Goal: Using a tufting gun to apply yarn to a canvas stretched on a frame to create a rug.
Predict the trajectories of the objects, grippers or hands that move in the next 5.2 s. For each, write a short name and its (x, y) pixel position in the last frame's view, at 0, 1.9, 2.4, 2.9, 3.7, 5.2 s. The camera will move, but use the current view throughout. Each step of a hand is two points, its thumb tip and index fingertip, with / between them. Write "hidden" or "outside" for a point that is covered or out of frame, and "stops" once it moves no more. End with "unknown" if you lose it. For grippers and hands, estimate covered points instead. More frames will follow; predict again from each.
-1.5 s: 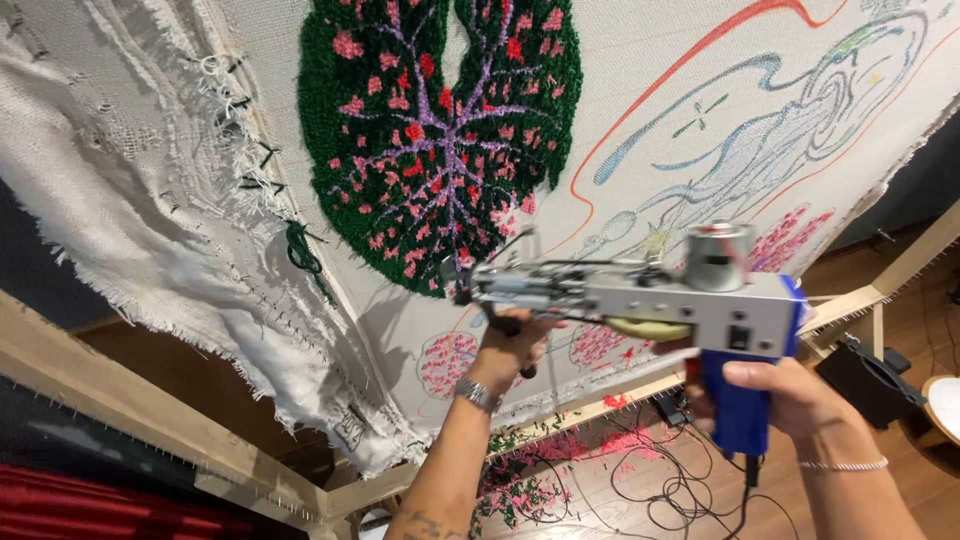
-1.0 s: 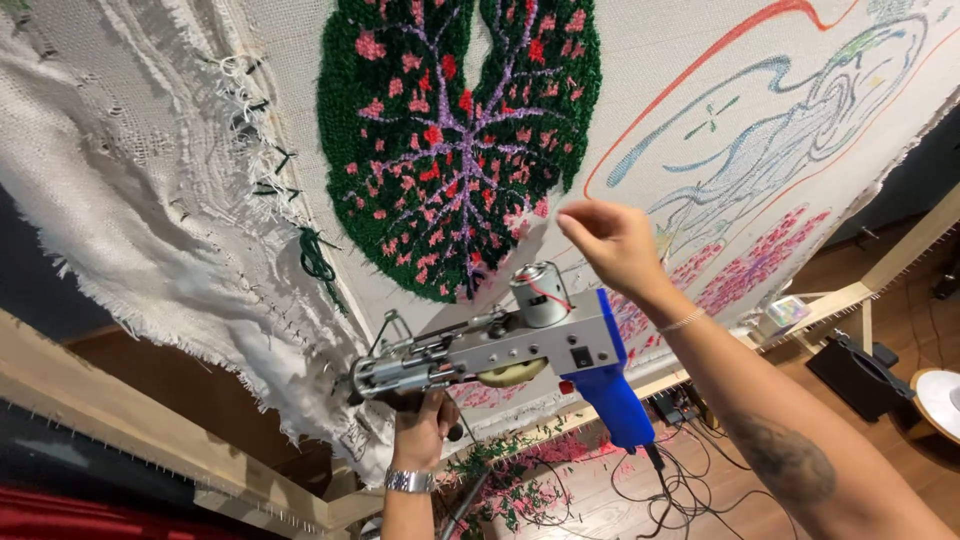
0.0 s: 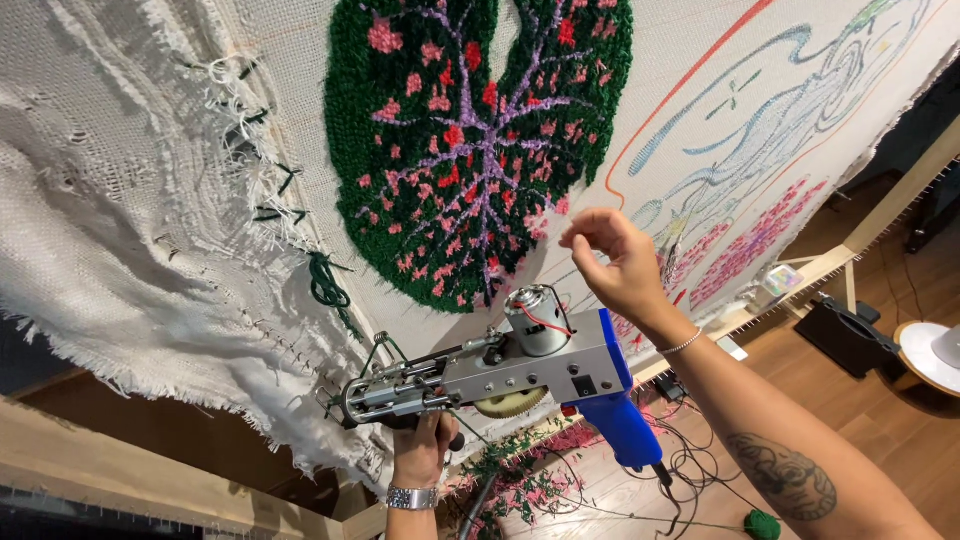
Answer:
blue and silver tufting gun: (521, 370) (526, 423) (500, 388) (590, 373) (787, 371) (872, 374)
dark green yarn strand: (477, 438) (875, 80) (801, 289) (593, 483) (661, 424) (723, 480)
left hand: (434, 404)/(440, 393) (470, 519)/(486, 506) (450, 494)/(471, 491) (534, 446)/(532, 440) (651, 369)/(654, 363) (740, 406)/(740, 401)
right hand: (577, 240)/(576, 230) outside (817, 220)/(796, 233) (822, 364)/(783, 332) (893, 453)/(858, 419) (925, 437)/(906, 434)

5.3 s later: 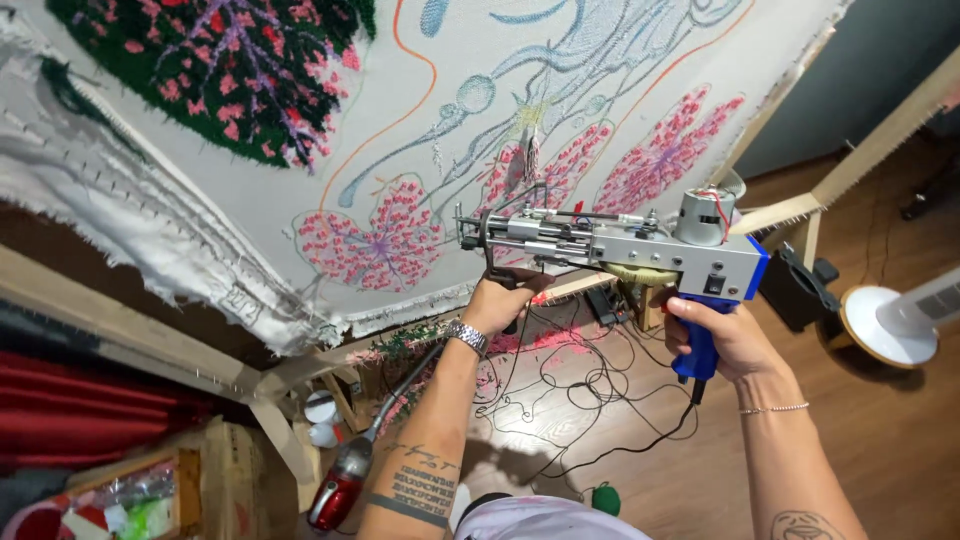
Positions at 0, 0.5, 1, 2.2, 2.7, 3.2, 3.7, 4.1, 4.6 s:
blue and silver tufting gun: (653, 255) (635, 239) (553, 154) (535, 163) (490, 161) (489, 171) stops
dark green yarn strand: (519, 342) (513, 319) (427, 268) (449, 226) (438, 220) (447, 223) (447, 232) (450, 231) (428, 229)
left hand: (546, 282)/(551, 281) (526, 257)/(520, 260) (461, 158)/(463, 162) (446, 149)/(454, 158) (434, 135)/(442, 145) (430, 133)/(433, 145) (426, 130)/(428, 140) (427, 125)/(428, 133) (426, 122)/(429, 131)
right hand: (673, 307)/(662, 306) (654, 296)/(651, 297) (541, 228)/(543, 226) (510, 228)/(513, 219) (456, 207)/(461, 197) (464, 231)/(470, 227) (458, 230)/(464, 214) (457, 224)/(467, 215) (458, 222)/(465, 212)

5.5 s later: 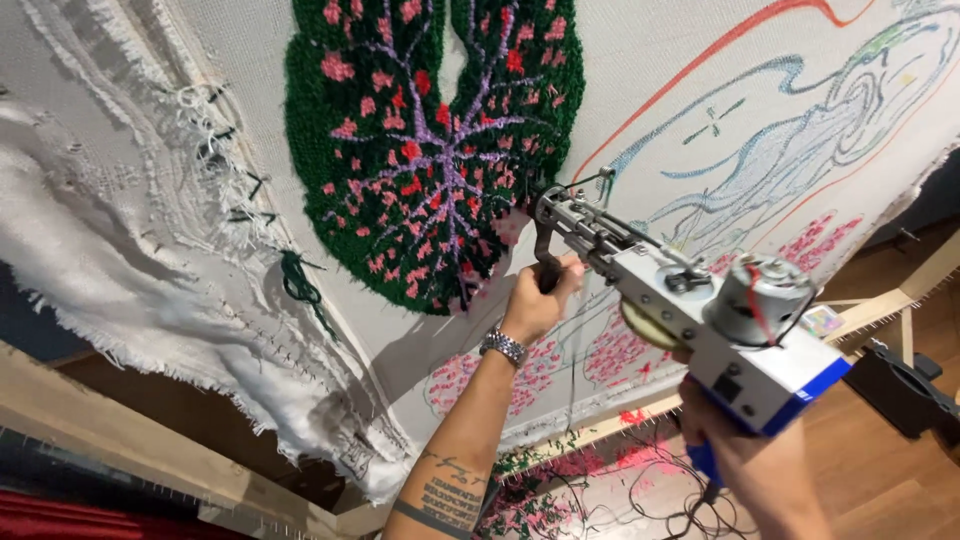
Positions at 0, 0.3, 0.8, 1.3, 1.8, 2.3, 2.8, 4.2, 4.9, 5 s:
blue and silver tufting gun: (682, 307) (744, 320) (742, 331) (715, 330) (664, 311) (641, 313) (639, 316) (656, 310) (710, 308) (728, 316)
dark green yarn strand: (574, 360) (607, 370) (605, 386) (592, 383) (586, 361) (570, 359) (573, 359) (565, 350) (590, 352) (598, 362)
left hand: (577, 267)/(577, 263) (610, 308)/(623, 297) (625, 328)/(617, 325) (610, 333)/(601, 333) (586, 291)/(586, 293) (563, 280)/(558, 279) (565, 277)/(562, 278) (574, 266)/(567, 265) (597, 282)/(593, 269) (613, 291)/(613, 284)
right hand: (686, 391)/(686, 375) (767, 416)/(762, 393) (765, 422)/(755, 389) (734, 419)/(723, 387) (679, 397)/(679, 377) (641, 395)/(641, 383) (639, 393)/(638, 380) (660, 399)/(654, 380) (720, 401)/(714, 375) (738, 407)/(725, 371)

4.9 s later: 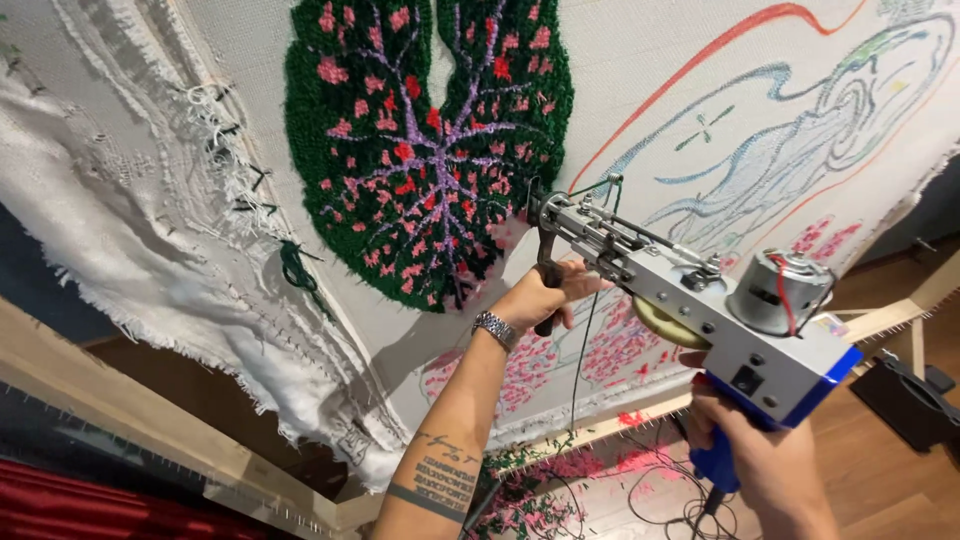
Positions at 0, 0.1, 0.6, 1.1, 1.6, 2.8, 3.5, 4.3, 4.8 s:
blue and silver tufting gun: (698, 310) (714, 318) (734, 338) (706, 337) (661, 319) (633, 319) (651, 321) (697, 320) (775, 336)
dark green yarn strand: (583, 353) (590, 362) (601, 379) (586, 382) (575, 369) (587, 371) (598, 365) (596, 365) (617, 388)
left hand: (590, 285)/(589, 273) (604, 293)/(607, 287) (622, 315)/(616, 320) (609, 327)/(601, 332) (590, 292)/(589, 302) (571, 282)/(563, 280) (577, 278)/(573, 276) (597, 287)/(597, 279) (645, 313)/(650, 315)
right hand: (704, 400)/(700, 375) (721, 405)/(710, 371) (744, 429)/(732, 392) (717, 420)/(714, 400) (667, 393)/(668, 380) (632, 395)/(632, 377) (650, 403)/(648, 380) (710, 410)/(709, 386) (787, 438)/(774, 419)

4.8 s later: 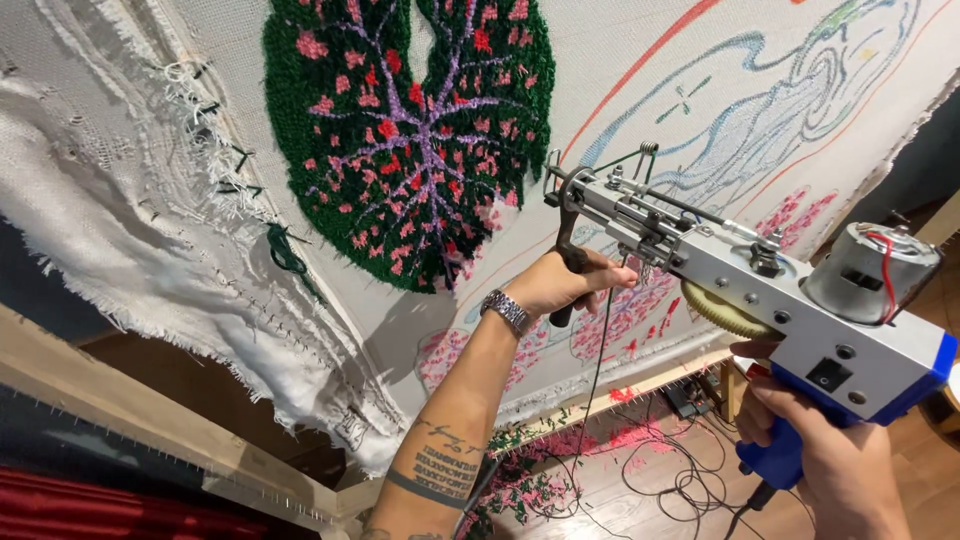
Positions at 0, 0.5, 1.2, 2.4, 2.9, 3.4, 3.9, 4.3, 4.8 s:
blue and silver tufting gun: (750, 293) (709, 306) (688, 297) (631, 291) (639, 284) (661, 297) (735, 311) (731, 319) (698, 305)
dark green yarn strand: (600, 353) (582, 365) (580, 354) (587, 341) (586, 326) (592, 334) (604, 354) (609, 366) (583, 363)
left hand: (625, 277)/(630, 279) (608, 303)/(597, 310) (599, 291)/(591, 295) (556, 258)/(561, 249) (559, 247)/(565, 242) (569, 251)/(574, 247) (621, 282)/(626, 287) (627, 304)/(623, 303) (605, 304)/(599, 307)
right hand: (762, 389)/(751, 372) (721, 393)/(716, 383) (696, 375)/(687, 354) (631, 365)/(628, 351) (636, 362)/(635, 347) (661, 371)/(664, 348) (750, 401)/(743, 375) (747, 409)/(742, 386) (709, 387)/(700, 361)

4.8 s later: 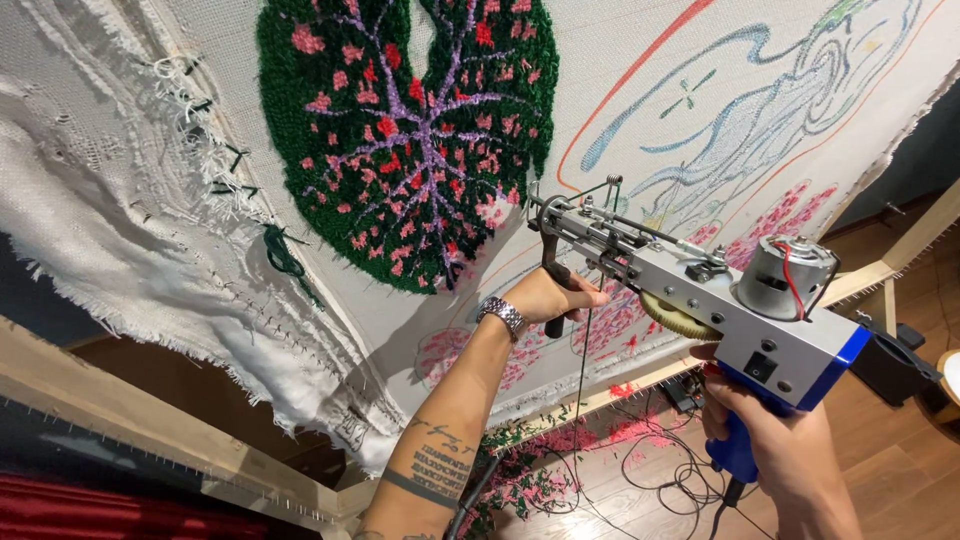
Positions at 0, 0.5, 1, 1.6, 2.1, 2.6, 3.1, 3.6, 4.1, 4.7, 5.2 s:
blue and silver tufting gun: (699, 300) (664, 279) (621, 278) (636, 287) (646, 284) (695, 287) (763, 300) (713, 300) (705, 292) (624, 279) (630, 278)
dark green yarn strand: (582, 360) (594, 342) (569, 331) (577, 329) (587, 329) (600, 334) (630, 359) (599, 365) (598, 363) (580, 338) (597, 340)
left hand: (605, 299)/(598, 303) (588, 269)/(585, 276) (557, 250)/(550, 250) (566, 248)/(570, 244) (573, 241)/(564, 242) (582, 258)/(585, 250) (636, 284)/(636, 283) (610, 302)/(605, 306) (603, 301)/(598, 304) (564, 252)/(561, 256) (567, 244)/(559, 248)
right hand: (712, 384)/(702, 358) (673, 360)/(673, 346) (626, 354)/(627, 347) (640, 365)/(638, 350) (650, 359)/(646, 348) (704, 372)/(703, 354) (775, 394)/(763, 374) (728, 386)/(713, 351) (718, 375)/(705, 345) (630, 353)/(634, 342) (634, 354)/(635, 343)

